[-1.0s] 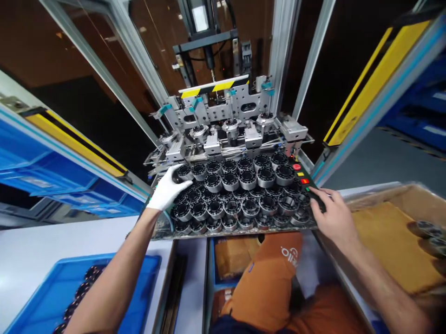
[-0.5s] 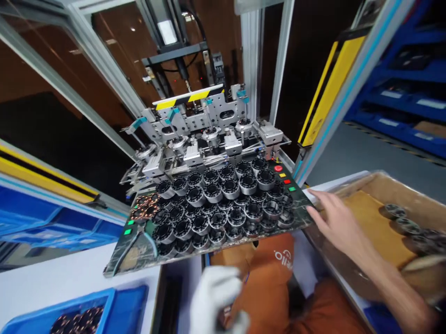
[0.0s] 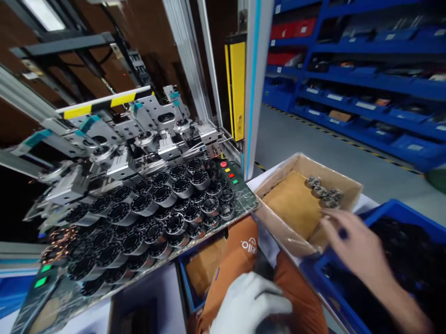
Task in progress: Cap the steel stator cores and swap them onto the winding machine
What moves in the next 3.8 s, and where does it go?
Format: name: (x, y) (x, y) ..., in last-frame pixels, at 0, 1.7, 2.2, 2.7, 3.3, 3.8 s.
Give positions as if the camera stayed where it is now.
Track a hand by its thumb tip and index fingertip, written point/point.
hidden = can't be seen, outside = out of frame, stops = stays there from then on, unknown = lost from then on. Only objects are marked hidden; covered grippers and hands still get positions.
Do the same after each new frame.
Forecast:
pair of steel stator cores: (317, 187) (320, 186) (313, 259) outside outside (288, 321)
handful of black plastic caps: hidden hidden hidden (356, 256) (385, 287) outside
left hand: outside/(290, 310) (333, 184)/(323, 180) (304, 235)/(324, 251) (335, 310)/(336, 314) (298, 297)/(309, 317) (272, 282)/(291, 290)

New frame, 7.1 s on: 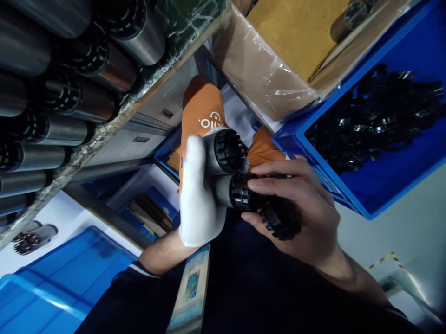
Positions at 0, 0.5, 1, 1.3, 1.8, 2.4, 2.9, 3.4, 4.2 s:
pair of steel stator cores: (226, 171) (228, 170) (223, 170) (216, 174) (228, 190) (229, 191) (227, 194) (218, 182) hidden
handful of black plastic caps: (270, 206) (263, 200) (297, 200) (263, 194) (265, 192) (267, 194) (261, 200) (306, 180) (233, 200)
left hand: (175, 130)/(227, 142) (196, 128)/(236, 136) (212, 158)/(201, 135) (184, 136)/(232, 149) (210, 163)/(238, 161) (213, 161)/(240, 160) (218, 161)/(243, 166) (225, 167)/(228, 157) unknown
right hand: (243, 208)/(249, 186) (238, 202)/(249, 194) (250, 209)/(270, 208) (233, 196)/(238, 172) (237, 196)/(236, 169) (238, 200)/(235, 168) (233, 203)/(233, 174) (263, 186)/(289, 153) (227, 209)/(222, 179)

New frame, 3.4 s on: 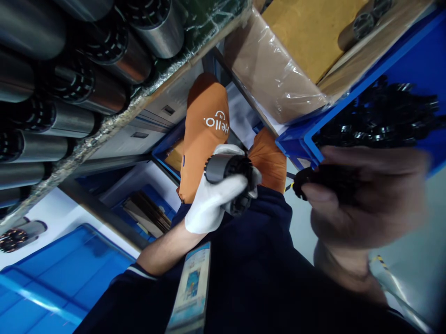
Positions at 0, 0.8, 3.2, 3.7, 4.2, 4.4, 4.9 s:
pair of steel stator cores: (367, 20) (367, 20) (367, 20) (367, 20) (367, 20) (367, 20) (379, 8)
handful of black plastic caps: (326, 184) (248, 201) hidden hidden hidden hidden hidden
handful of black plastic caps: hidden hidden hidden hidden hidden (346, 111) (367, 101)
right hand: (279, 188)/(309, 156) (239, 211)/(239, 179) unknown

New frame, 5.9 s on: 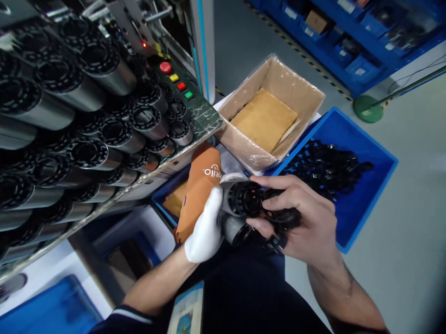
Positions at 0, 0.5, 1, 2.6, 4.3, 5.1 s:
pair of steel stator cores: (235, 213) (220, 218) (216, 222) (212, 202) (226, 210) (229, 225)
handful of black plastic caps: (272, 215) (244, 221) (240, 220) (237, 225) (254, 211) (258, 213)
left hand: (214, 182)/(244, 180) (197, 194)/(224, 184) (198, 195)/(226, 192) (186, 177)/(211, 174) (212, 185)/(225, 192) (218, 195)/(235, 194)
right hand: (245, 220)/(264, 213) (236, 221)/(225, 197) (230, 222)/(219, 202) (223, 227)/(218, 204) (239, 219)/(243, 209) (246, 208)/(239, 199)

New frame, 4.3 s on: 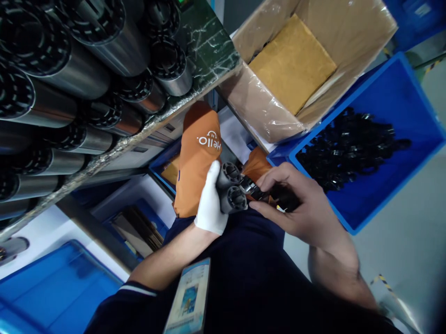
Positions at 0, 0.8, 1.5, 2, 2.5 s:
pair of steel stator cores: (232, 187) (243, 211) (238, 202) (238, 207) (224, 191)
handful of black plastic caps: (275, 194) (292, 203) (285, 199) (284, 207) (284, 209)
left hand: (217, 157)/(232, 167) (231, 175)/(252, 172) (223, 170)/(243, 171) (230, 178)/(246, 176) (234, 171)/(230, 157)
right hand: (252, 202)/(261, 191) (269, 192)/(268, 182) (255, 205)/(263, 187) (248, 210)/(248, 196) (271, 224)/(282, 196)

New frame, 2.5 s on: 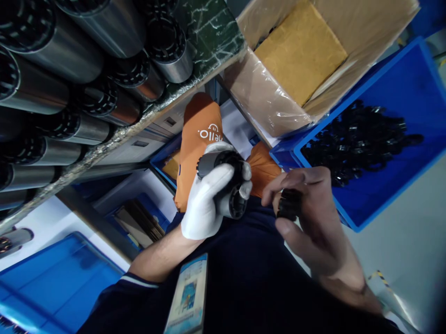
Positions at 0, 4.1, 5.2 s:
yellow-brown divider sheet: (301, 52) (285, 84) hidden
right hand: (275, 219)/(288, 190) (281, 31)/(283, 21) (318, 139)/(327, 134)

